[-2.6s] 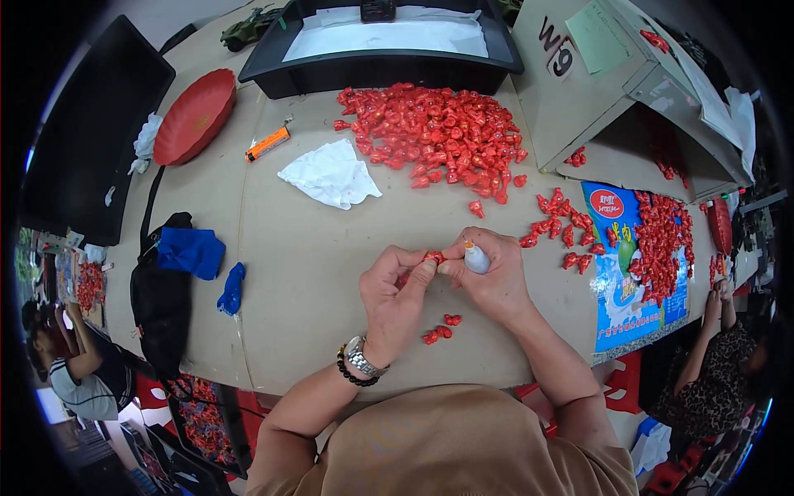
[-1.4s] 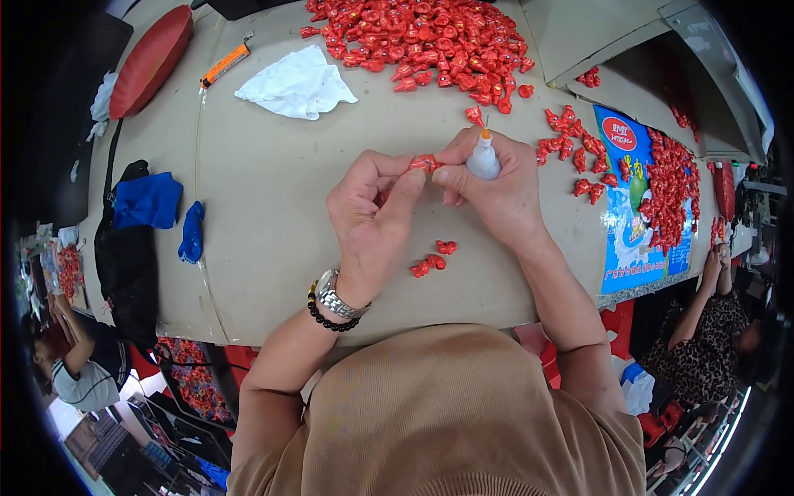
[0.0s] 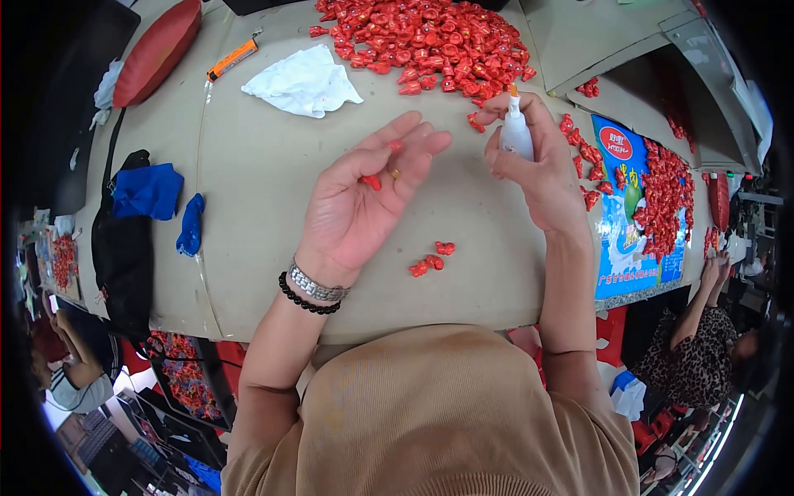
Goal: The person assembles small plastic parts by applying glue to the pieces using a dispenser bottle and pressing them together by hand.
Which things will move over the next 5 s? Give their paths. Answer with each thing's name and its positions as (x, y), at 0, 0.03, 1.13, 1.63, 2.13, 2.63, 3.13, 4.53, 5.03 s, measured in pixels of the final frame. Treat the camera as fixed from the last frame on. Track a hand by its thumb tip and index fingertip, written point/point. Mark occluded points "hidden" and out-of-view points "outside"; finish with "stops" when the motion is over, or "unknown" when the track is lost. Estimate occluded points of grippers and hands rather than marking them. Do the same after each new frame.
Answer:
white glue bottle with needle tip: (515, 134) (514, 134) (494, 148) (488, 150) (489, 150) (489, 150) (490, 149) (483, 158) (486, 156)
red plastic part with round base: (371, 182) (372, 182) (378, 178) (384, 185) (384, 186) hidden hidden (389, 186) (388, 186)
left hand: (376, 133)/(411, 119) (376, 134)/(410, 121) (352, 127)/(391, 128) (369, 136)/(402, 132) (373, 136)/(397, 140) (379, 135)/(397, 130) (385, 140)/(391, 126) (358, 130)/(402, 153) (361, 129)/(402, 152)
right hand: (491, 146)/(492, 106) (488, 148)/(491, 105) (482, 164)/(499, 140) (479, 163)/(492, 140) (480, 161)/(490, 140) unknown

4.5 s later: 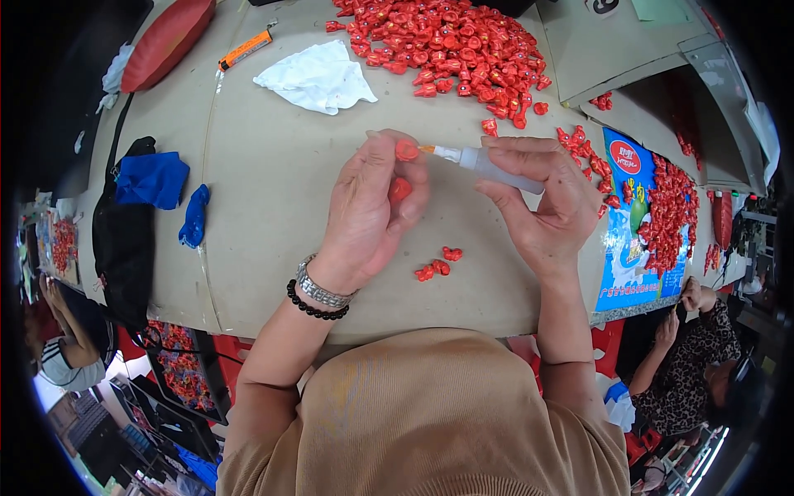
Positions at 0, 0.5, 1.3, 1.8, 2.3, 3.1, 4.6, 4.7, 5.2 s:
white glue bottle with needle tip: (496, 167) (499, 166) (506, 162) (502, 164) (502, 164) (504, 166) (503, 169) (493, 178) (470, 246)
red plastic part with round base: (407, 150) (408, 151) (397, 144) (393, 144) (400, 147) (403, 144) (350, 103) (345, 109) (346, 114)
red plastic part with round base: (399, 190) (399, 189) (391, 185) (391, 184) (396, 187) (393, 185) (350, 152) (347, 153) (350, 179)
left hand: (372, 131)/(415, 157) (375, 130)/(414, 156) (364, 125)/(406, 148) (360, 125)/(404, 144) (370, 129)/(409, 150) (376, 131)/(410, 146) (323, 95)/(364, 93) (319, 93)/(359, 93) (313, 114)/(363, 109)
right hand: (491, 181)/(500, 157) (492, 180)/(505, 156) (485, 180)/(514, 155) (481, 183)/(508, 156) (481, 180)/(509, 156) (491, 179)/(511, 155) (462, 184)/(479, 168) (460, 200)/(469, 186) (463, 251)/(465, 240)

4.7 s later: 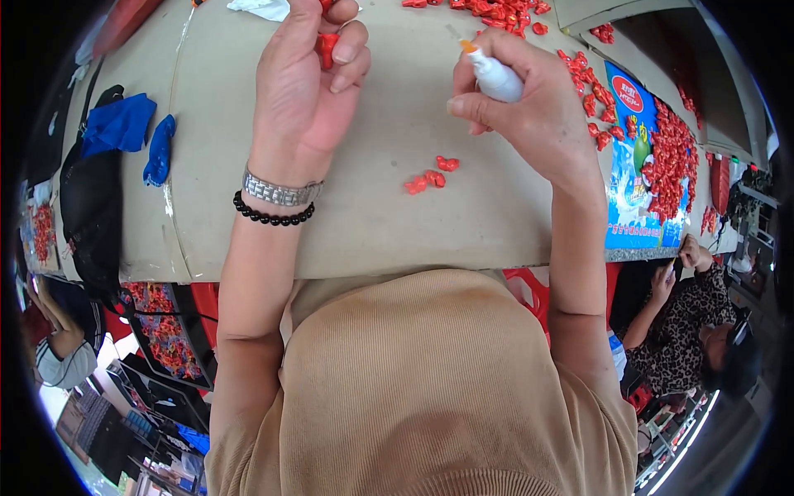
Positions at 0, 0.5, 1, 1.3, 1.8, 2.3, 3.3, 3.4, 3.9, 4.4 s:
white glue bottle with needle tip: (495, 77) (467, 160) (496, 168) (537, 143) (499, 150) (496, 161) (528, 183) (532, 188) (515, 169) (513, 192)
red plastic part with round base: (326, 4) outside (391, 121) (412, 147) (420, 171) (423, 173) (457, 170) (462, 175) (433, 135) (439, 158)
red plastic part with round base: (326, 50) (329, 64) (378, 180) (387, 197) hidden hidden hidden hidden hidden hidden
small red and gold plastic part: (447, 164) (459, 159) (473, 155) (481, 152) (434, 168) (432, 165) (465, 163) (470, 168) (456, 142) (454, 162)
left hand: outside outside (359, 117)/(399, 116) (377, 133)/(414, 144) (392, 138)/(404, 173) (400, 147)/(410, 171) (434, 144)/(427, 173) (438, 149)/(433, 177) (432, 141)/(429, 124) (435, 168)/(433, 148)
right hand: (458, 102)/(468, 84) (459, 167)/(462, 152) (491, 165)/(486, 147) (480, 150)/(491, 133) (438, 154)/(445, 148) (434, 156)/(450, 156) (455, 168)/(479, 164) (459, 171)/(484, 168) (450, 152)/(469, 133) (446, 171)/(460, 154)

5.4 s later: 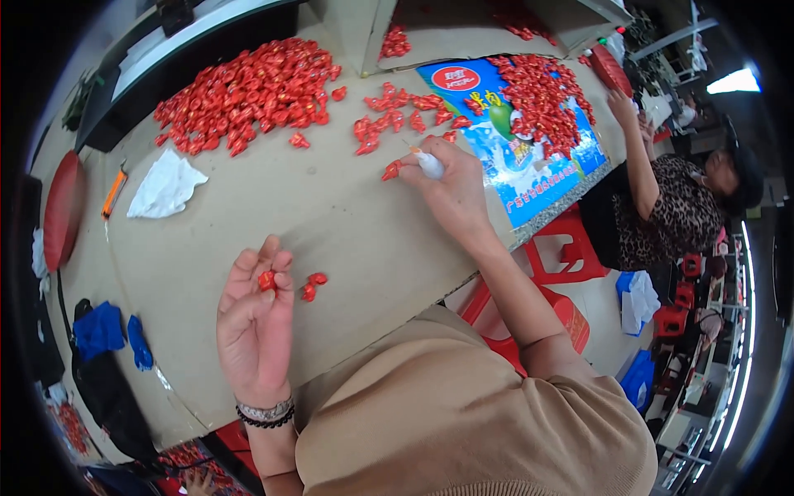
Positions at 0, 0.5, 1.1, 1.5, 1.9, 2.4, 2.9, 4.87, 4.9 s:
white glue bottle with needle tip: (429, 164) (399, 173) (338, 203) (352, 226) (340, 243) stops
red plastic part with round base: (388, 174) hidden hidden hidden (355, 187) stops
red plastic part with round base: (267, 281) (269, 265) (267, 263) (262, 261) (266, 261) (268, 264) (267, 263) (254, 264) (254, 264)
small red and gold plastic part: (397, 166) hidden hidden hidden (364, 187) stops
left hand: (253, 275)/(256, 245) (236, 257)/(279, 233) (252, 266)/(268, 249) (247, 268)/(263, 255) (253, 268)/(266, 258) (257, 269)/(269, 262) (255, 272)/(261, 256) (252, 271)/(248, 255) (251, 272)/(248, 256)
right hand: (404, 172)/(416, 163) (379, 195)/(377, 152) (331, 225)/(325, 180) (347, 244)/(358, 206) (340, 252)/(338, 230) stops

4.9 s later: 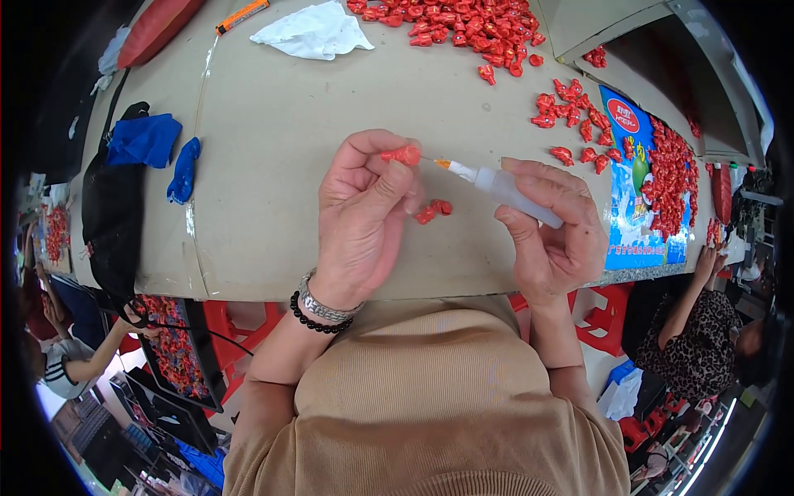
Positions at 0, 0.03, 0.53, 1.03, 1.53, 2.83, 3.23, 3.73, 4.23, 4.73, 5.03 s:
white glue bottle with needle tip: (510, 191) (509, 190) (533, 142) (384, 31) (355, 26) (353, 8) (445, 74) (491, 173) (491, 173) (507, 172) (487, 181)
crumpled white tissue: (314, 32) (314, 32) (314, 32) (314, 32) (331, 49) (328, 61) (320, 38) stops
red plastic part with round base: (404, 155) (404, 154) (371, 151) (318, 150) (295, 147) (310, 144) (318, 145) (373, 150) (394, 152) (379, 160) (377, 164)
left hand: (400, 160)/(399, 142) (399, 161)/(399, 143) (356, 151)/(369, 145) (285, 150)/(324, 150) (267, 148)/(296, 146) (271, 150)/(311, 145) (286, 147)/(320, 141) (341, 147)/(382, 148) (361, 148)/(403, 151) (343, 142)/(391, 167) (340, 141)/(387, 173)
right hand: (503, 199)/(526, 180) (503, 198)/(526, 179) (524, 156)/(531, 112) (356, 62)/(365, 23) (332, 59)/(341, 51) (303, 42)/(327, 16) (417, 99)/(419, 45) (476, 186)/(499, 154) (483, 182)/(500, 155) (488, 184)/(514, 152) (496, 191)/(495, 165)

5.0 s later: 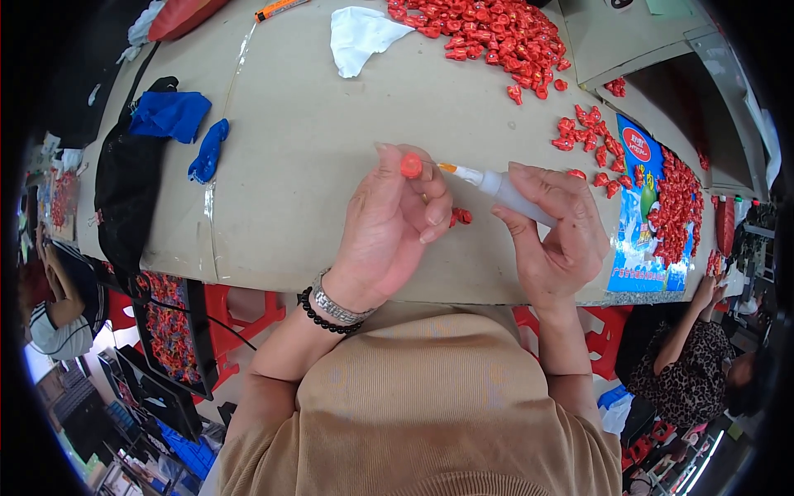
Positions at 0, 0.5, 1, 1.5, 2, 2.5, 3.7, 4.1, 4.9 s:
white glue bottle with needle tip: (511, 193) (510, 189) (504, 197) (505, 195) (498, 197) (549, 179) (539, 193) (518, 197) (502, 197)
red plastic part with round base: (411, 166) (401, 174) (400, 180) (403, 183) (410, 187) (383, 176) (399, 170) (431, 166) (442, 175)
small red and gold plastic part: (464, 216) (464, 216) (464, 216) (464, 216) (464, 216) (464, 216) (488, 183) (458, 170) (454, 175)
left hand: (377, 140)/(420, 176) (384, 135)/(400, 193) (386, 134)/(393, 196) (390, 136)/(390, 199) (398, 140)/(393, 199) (376, 131)/(376, 192) (376, 133)/(398, 187) (403, 148)/(429, 172) (426, 161)/(419, 182)
right hand: (518, 204)/(522, 179) (491, 205)/(515, 172) (494, 208)/(509, 182) (498, 204)/(511, 179) (495, 204)/(502, 182) (515, 192)/(538, 154) (484, 188)/(492, 176) (461, 183)/(471, 167) (451, 185)/(464, 176)

